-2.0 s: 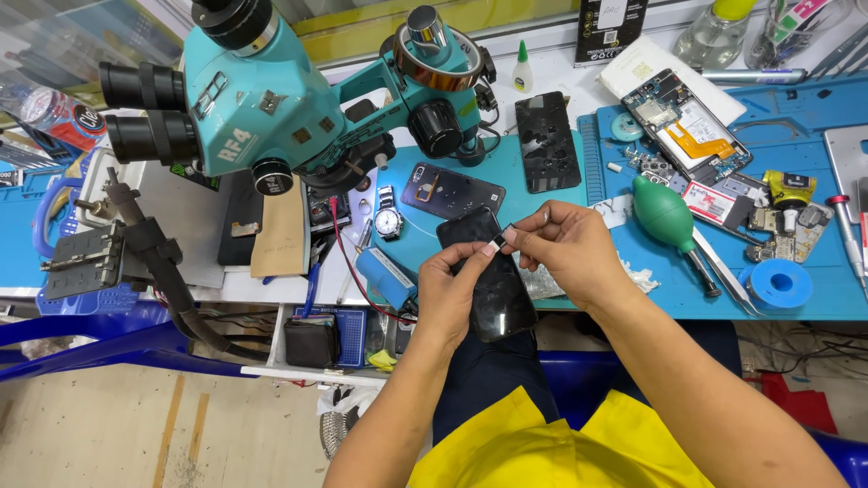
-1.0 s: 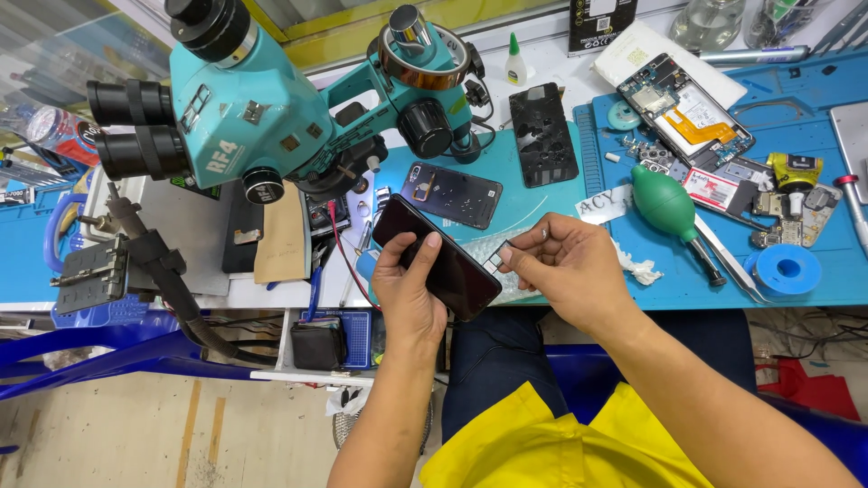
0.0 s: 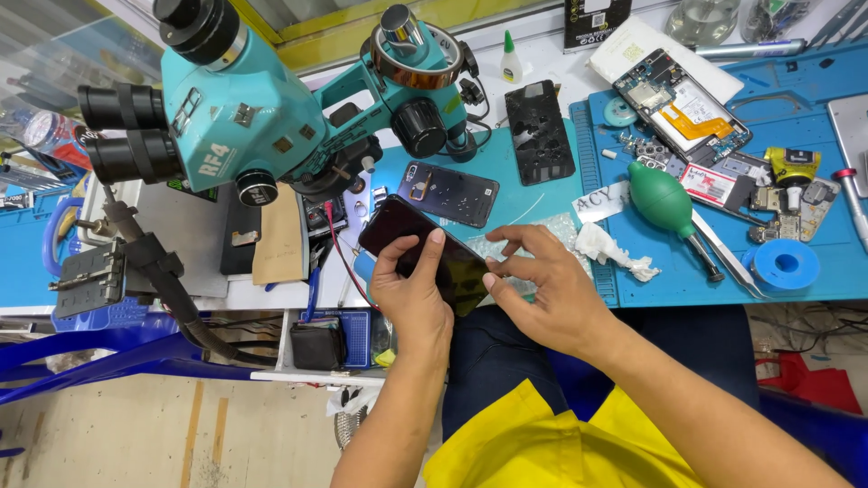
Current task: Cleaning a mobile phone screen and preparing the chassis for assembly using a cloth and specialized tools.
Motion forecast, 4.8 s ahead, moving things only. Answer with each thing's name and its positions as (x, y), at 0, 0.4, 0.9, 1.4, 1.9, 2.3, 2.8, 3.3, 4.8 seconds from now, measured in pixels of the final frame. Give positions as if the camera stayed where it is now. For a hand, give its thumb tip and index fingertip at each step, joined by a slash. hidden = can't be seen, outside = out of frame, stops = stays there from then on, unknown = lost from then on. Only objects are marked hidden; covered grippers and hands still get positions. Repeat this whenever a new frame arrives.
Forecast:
black phone chassis: (426, 255) (522, 291) (496, 294) (256, 370) (217, 405) (302, 307) (269, 298) (419, 269) (455, 281)
blue rotary glue remover tool: (364, 268) (364, 268) (364, 268) (343, 294) (416, 311) (390, 323) (406, 314) (657, 314) (592, 363)
bubble wrap sleeve: (522, 255) (522, 255) (522, 255) (522, 255) (552, 245) (558, 250) stops
small black multimeter: (323, 210) (323, 210) (323, 210) (323, 210) (337, 227) (326, 250) stops
left hand: (446, 235)/(421, 241) (532, 329)/(544, 335) (510, 298)/(515, 278) (263, 362)/(258, 351) (210, 413)/(206, 369) (290, 304)/(308, 284) (262, 291)/(281, 269) (449, 265)/(431, 235) (487, 275)/(441, 227)
right hand: (489, 273)/(485, 281) (599, 256)/(559, 296) (529, 295)/(516, 304) (347, 317)/(345, 267) (415, 328)/(421, 270) (392, 339)/(388, 295) (401, 329)/(415, 265) (685, 291)/(637, 251) (569, 362)/(590, 316)

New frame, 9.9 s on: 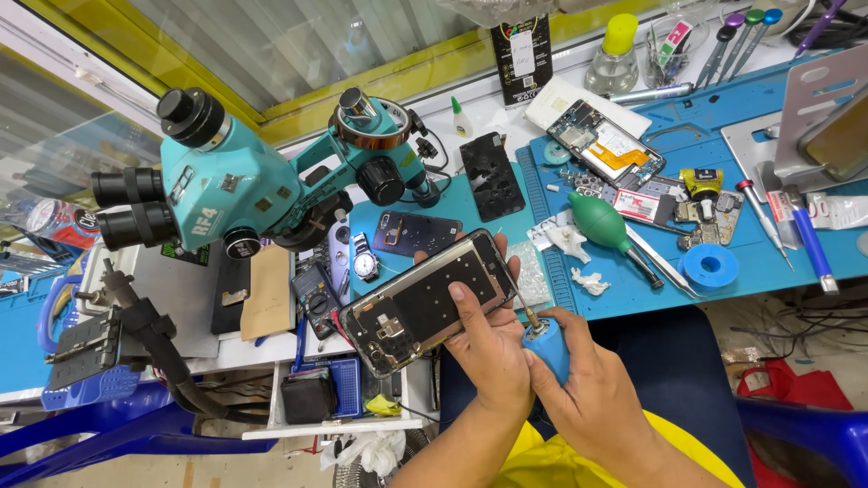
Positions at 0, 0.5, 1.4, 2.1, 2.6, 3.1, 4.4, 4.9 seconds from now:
black phone chassis: (429, 301) (429, 301) (430, 302) (434, 297) (436, 295) (436, 295) (403, 273) (421, 285)
blue rotary glue remover tool: (545, 351) (545, 350) (546, 351) (549, 342) (547, 332) (548, 332) (545, 333) (538, 326)
left hand: (458, 291)/(420, 257) (457, 289)/(418, 257) (461, 290)/(421, 257) (462, 285)/(423, 254) (464, 287)/(429, 253) (465, 285)/(430, 250) (426, 263)/(387, 230) (463, 265)/(415, 240)
right hand: (530, 353)/(541, 318) (530, 352)/(541, 317) (533, 355)/(546, 315) (531, 345)/(547, 307) (532, 334)/(546, 297) (531, 332)/(547, 295) (524, 341)/(537, 294) (518, 331)/(534, 287)

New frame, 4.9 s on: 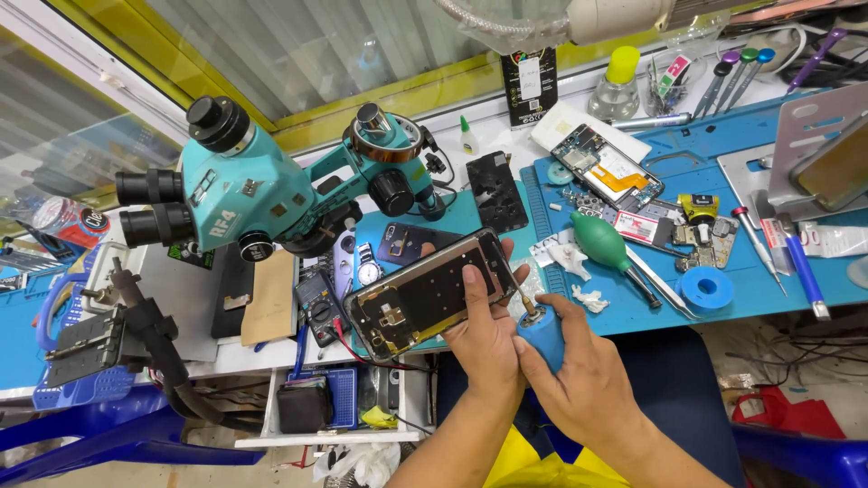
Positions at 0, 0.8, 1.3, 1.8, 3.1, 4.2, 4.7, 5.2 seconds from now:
black phone chassis: (430, 294) (439, 303) (440, 304) (439, 305) (439, 308) (440, 310) (441, 307) (440, 272)
blue rotary glue remover tool: (541, 339) (542, 337) (542, 338) (543, 338) (540, 339) (539, 339) (544, 343) (602, 349)
left hand: (472, 276)/(425, 250) (488, 281)/(442, 254) (487, 281)/(439, 254) (486, 284)/(440, 256) (484, 287)/(433, 262) (486, 288)/(441, 264) (483, 289)/(436, 262) (486, 287)/(460, 248)
right hand: (522, 342)/(538, 301) (527, 339)/(544, 297) (527, 337)/(540, 302) (527, 342)/(546, 298) (523, 341)/(542, 300) (525, 344)/(543, 299) (526, 347)/(548, 304) (579, 364)/(592, 302)

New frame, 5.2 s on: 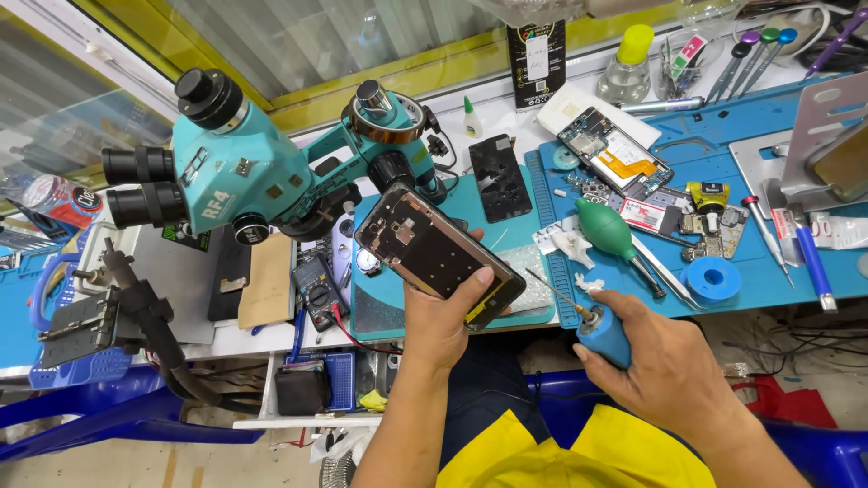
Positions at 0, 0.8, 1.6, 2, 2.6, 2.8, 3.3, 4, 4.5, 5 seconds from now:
black phone chassis: (441, 258) (445, 258) (456, 267) (458, 270) (458, 269) (457, 270) (458, 268) (449, 276) (460, 270) (461, 270)
blue rotary glue remover tool: (605, 339) (583, 344) (595, 362) (592, 364) (592, 363) (592, 364) (592, 361) (654, 333) (620, 363) (608, 365)
left hand: (488, 274)/(462, 233) (495, 273)/(458, 234) (521, 295)/(483, 251) (521, 296)/(482, 252) (521, 295)/(482, 251) (522, 297)/(481, 250) (520, 293)/(484, 251) (517, 305)/(476, 262) (514, 284)/(481, 247) (516, 284)/(483, 248)
right hand: (581, 353)/(596, 291) (557, 355)/(578, 304) (570, 371)/(585, 303) (568, 373)/(582, 305) (567, 371)/(584, 305) (567, 371)/(582, 305) (567, 369)/(584, 302) (624, 333)/(650, 279) (594, 372)/(611, 299) (583, 374)/(598, 303)

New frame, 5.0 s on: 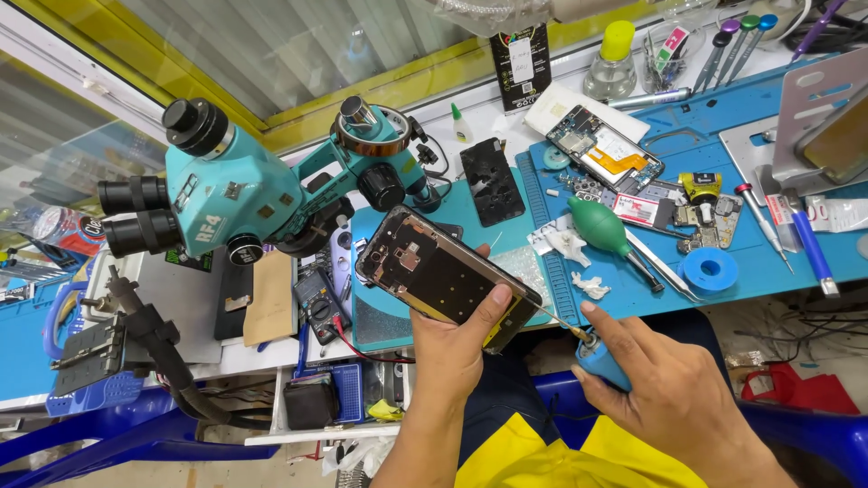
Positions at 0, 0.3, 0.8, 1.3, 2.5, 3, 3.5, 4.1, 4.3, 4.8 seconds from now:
black phone chassis: (449, 278) (449, 280) (465, 286) (469, 281) (464, 249) (464, 248) (466, 248) (468, 248) (466, 250) (478, 252)
blue rotary glue remover tool: (602, 363) (628, 350) (597, 365) (623, 363) (568, 308) (567, 306) (564, 305) (561, 306) (571, 301) (589, 318)
left hand: (503, 289)/(470, 254) (503, 295)/(468, 256) (511, 297)/(483, 261) (516, 297)/(495, 264) (503, 254)/(477, 224) (498, 255)/(475, 231) (503, 256)/(484, 239) (502, 257)/(483, 240) (501, 257)/(482, 241) (508, 255)/(490, 238)
right hand: (578, 373)/(587, 303) (602, 362)/(619, 290) (574, 377)/(583, 302) (603, 375)/(601, 297) (550, 311)/(545, 268) (550, 309)/(545, 264) (548, 308)/(544, 265) (545, 308)/(543, 264) (556, 305)/(557, 258) (566, 326)/(573, 263)

